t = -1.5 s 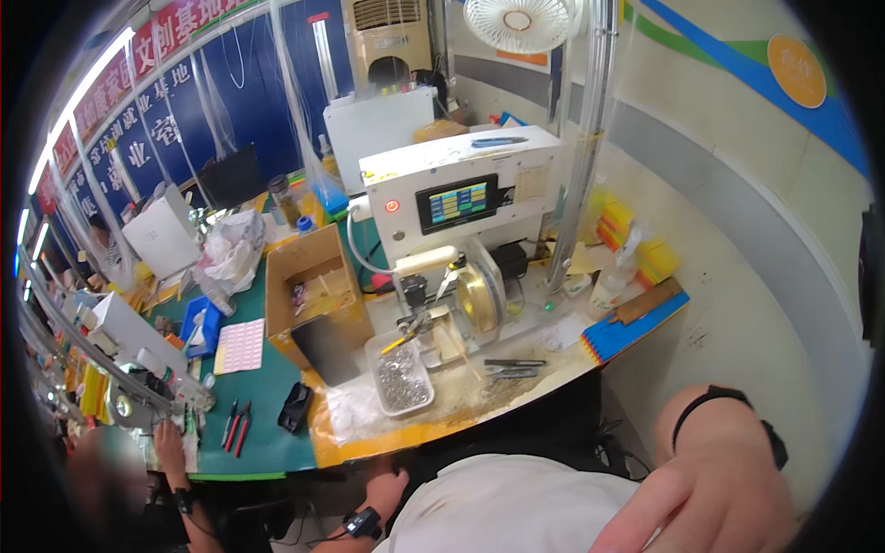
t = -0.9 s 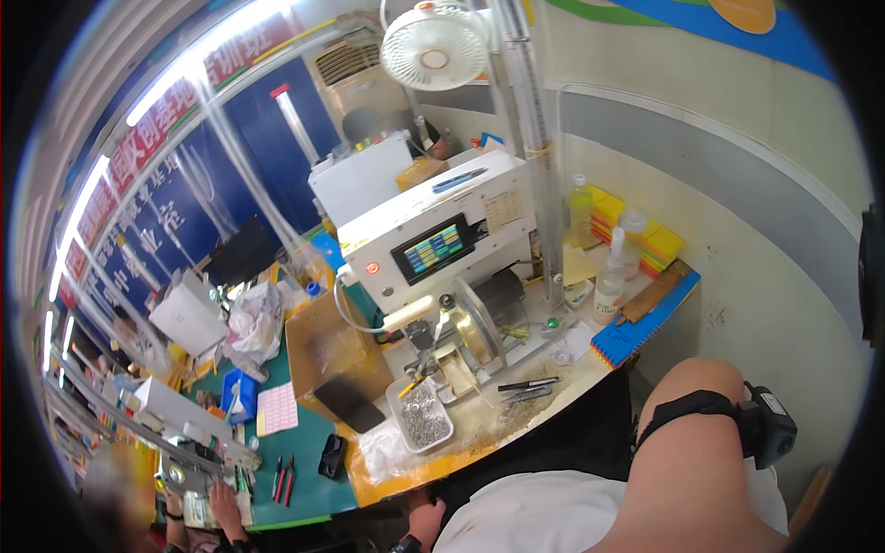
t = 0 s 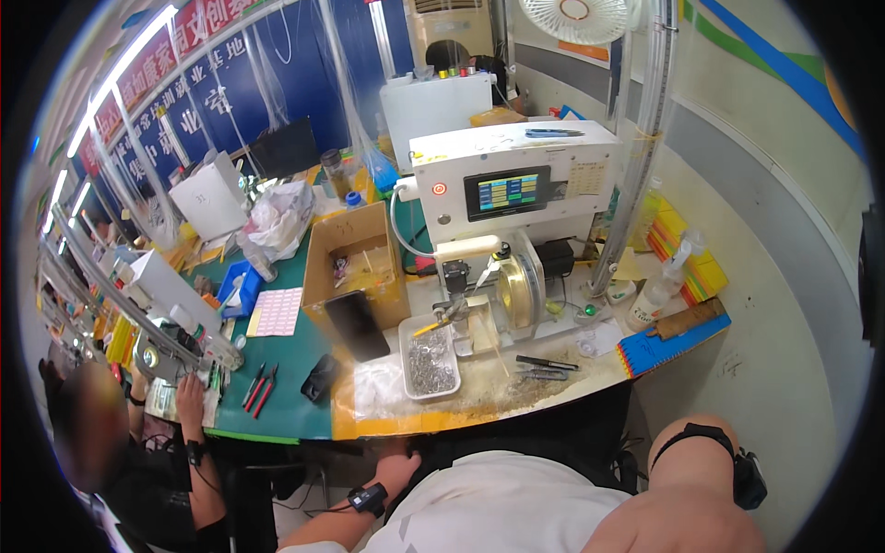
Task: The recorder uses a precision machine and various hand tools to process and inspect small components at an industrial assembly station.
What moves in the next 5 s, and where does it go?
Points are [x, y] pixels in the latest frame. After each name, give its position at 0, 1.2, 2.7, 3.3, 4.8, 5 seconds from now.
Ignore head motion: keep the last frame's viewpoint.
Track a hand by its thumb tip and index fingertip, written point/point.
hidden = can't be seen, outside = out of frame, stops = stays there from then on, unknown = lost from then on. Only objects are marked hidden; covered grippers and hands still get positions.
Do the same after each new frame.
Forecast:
left hand: [418, 453]/[409, 436] [406, 458]/[401, 437] [422, 455]/[413, 438] [426, 456]/[424, 435] [429, 413]/[437, 405] [431, 411]/[437, 404]
right hand: outside [588, 390]/[535, 370] outside [571, 363]/[568, 361] [522, 378]/[531, 361] [521, 378]/[529, 361]

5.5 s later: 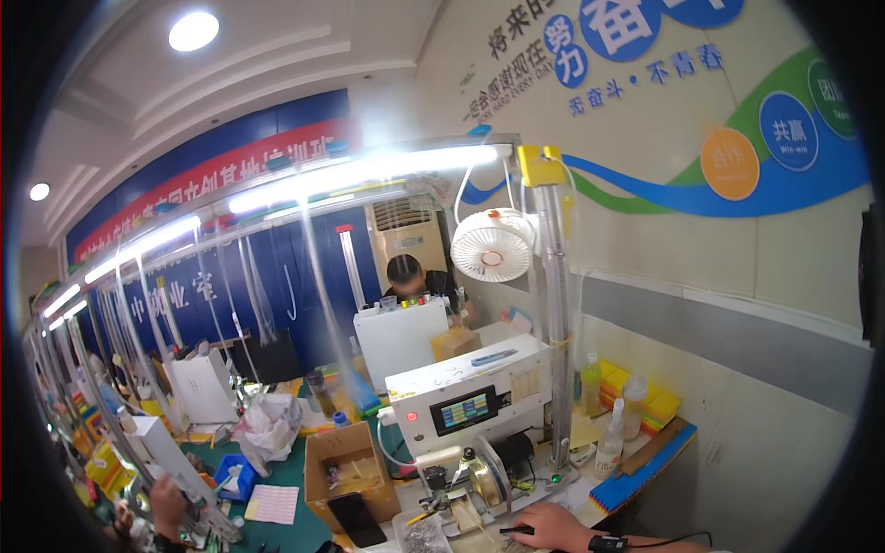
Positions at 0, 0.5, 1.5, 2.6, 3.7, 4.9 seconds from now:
left hand: outside outside outside outside [427, 551]/[428, 528] outside/[435, 549]
right hand: [513, 535]/[515, 526] [516, 530]/[520, 524] [520, 527]/[524, 522] [520, 535]/[524, 529] [524, 529]/[529, 526] [498, 541]/[493, 535]

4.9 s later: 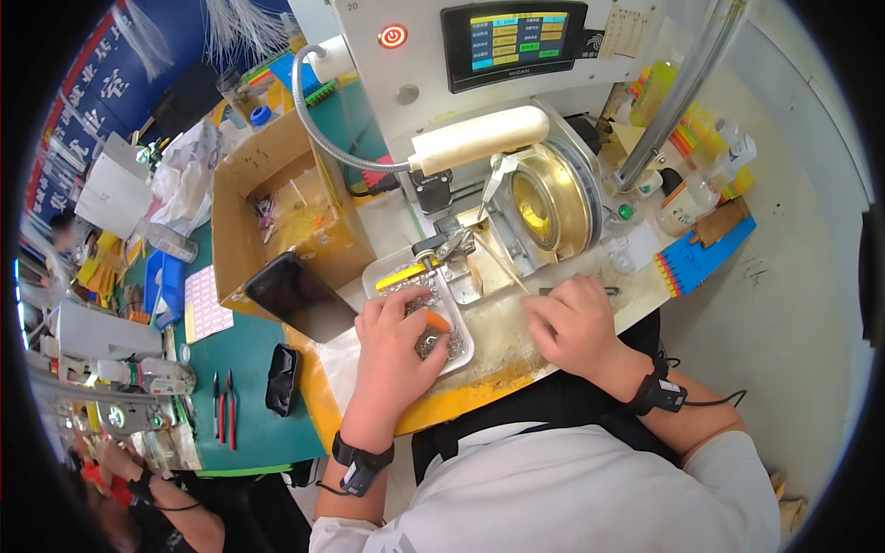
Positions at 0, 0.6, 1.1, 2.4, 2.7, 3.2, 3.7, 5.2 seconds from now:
small silver metal ring: hidden [453, 334] [449, 329] [459, 349] [444, 341] [458, 343] [473, 236] [461, 232]
left hand: [440, 342]/[437, 330] [440, 346]/[438, 330] [438, 343]/[437, 331] [449, 355]/[444, 346] [437, 350]/[430, 342] [447, 355]/[444, 345] [452, 276]/[438, 224] [445, 281]/[427, 243]
right hand: [535, 316]/[530, 307] [469, 339]/[465, 334] [462, 337]/[457, 326] [460, 355]/[457, 345] [457, 347]/[458, 341] [462, 344]/[458, 337] [481, 244]/[477, 244] [469, 238]/[459, 244]

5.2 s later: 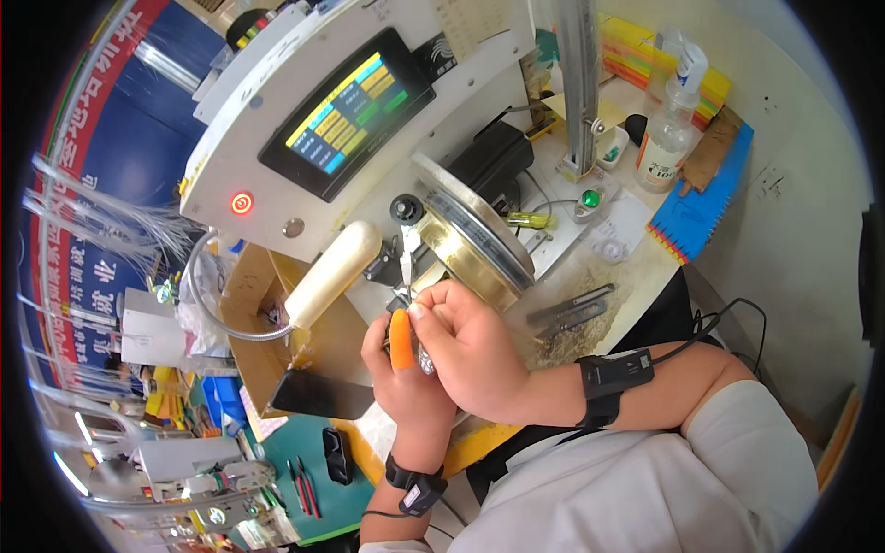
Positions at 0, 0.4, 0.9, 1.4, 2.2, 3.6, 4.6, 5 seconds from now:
left hand: [433, 338]/[399, 314] [418, 354]/[371, 325] [467, 382]/[399, 343] [481, 364]/[481, 343] [410, 364]/[405, 353] [422, 329]/[414, 306] [381, 317]/[373, 279] [395, 305]/[406, 281]
right hand: [419, 309]/[417, 314] [511, 394]/[499, 380] [600, 256]/[590, 250] [588, 240]/[580, 226] [554, 201]/[548, 190] [570, 311]/[568, 310] [417, 332]/[407, 308] [431, 311]/[423, 315]

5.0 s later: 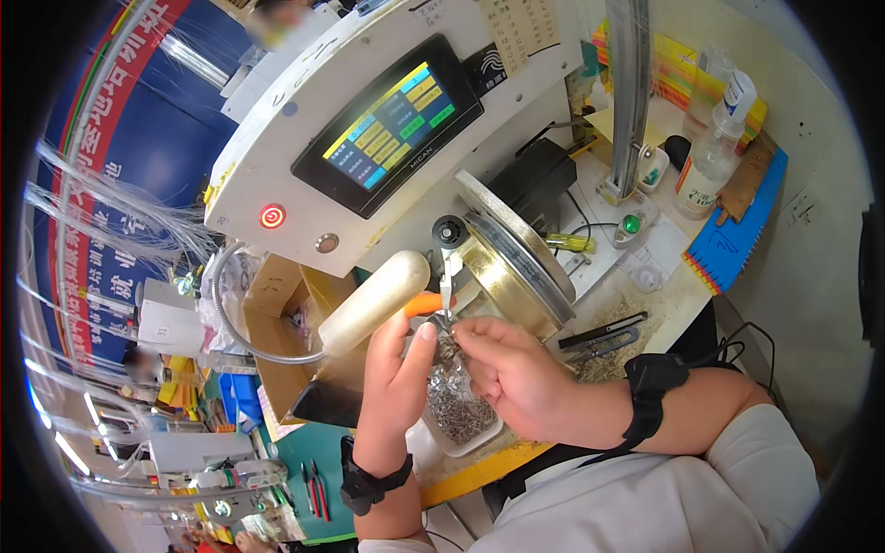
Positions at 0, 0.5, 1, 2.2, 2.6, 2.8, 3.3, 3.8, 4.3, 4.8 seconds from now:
long wooden cotton swab: [510, 346] [510, 346] [510, 346] [510, 346] [510, 346] [510, 346] [531, 357] [518, 372] [522, 376] [530, 375]
left hand: [426, 325]/[439, 300] [426, 327]/[432, 301] [458, 401]/[467, 390] [443, 359]/[431, 356] [464, 367]/[459, 366] [500, 400]/[497, 396] [499, 381]/[498, 376] stops
right hand: [463, 333]/[454, 336] [458, 327]/[446, 320] [459, 339]/[460, 349] [469, 335]/[463, 347] [497, 408]/[494, 415] [529, 440]/[533, 436] [553, 374]/[538, 351] [599, 410]/[599, 396] stops

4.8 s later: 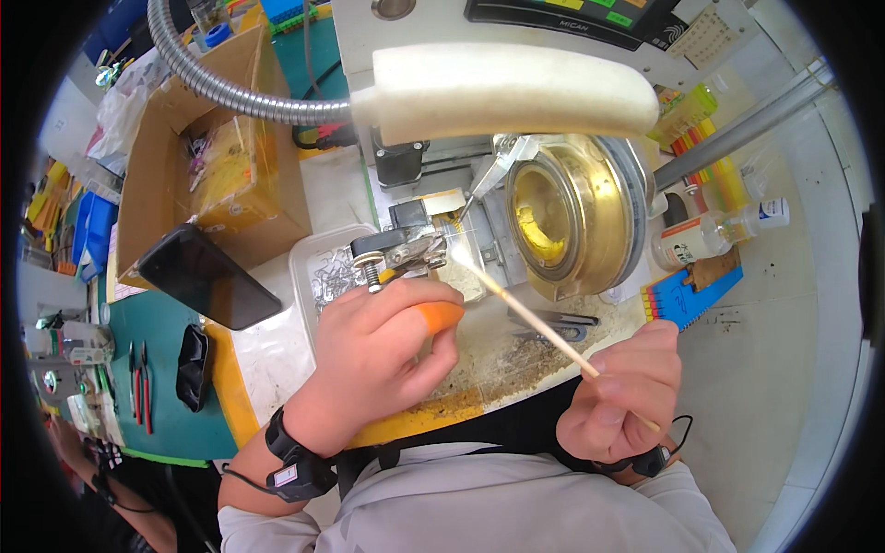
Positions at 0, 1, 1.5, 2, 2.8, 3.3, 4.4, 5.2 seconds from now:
long wooden cotton swab: [549, 335] [487, 292] [487, 292] [487, 292] [487, 292] [487, 292] [487, 292] hidden
left hand: [444, 328]/[451, 320] [439, 324]/[445, 318] [441, 326]/[447, 322] [433, 328]/[443, 319] [308, 231]/[319, 228] [379, 228]/[386, 221] [362, 224]/[367, 218] [348, 217]/[346, 226]
right hand: [599, 406]/[599, 387] [612, 273]/[633, 233] [609, 282]/[630, 233] [600, 286]/[627, 237] [594, 282]/[614, 242] [615, 268]/[629, 237] [551, 315]/[568, 308] [558, 305]/[570, 308]

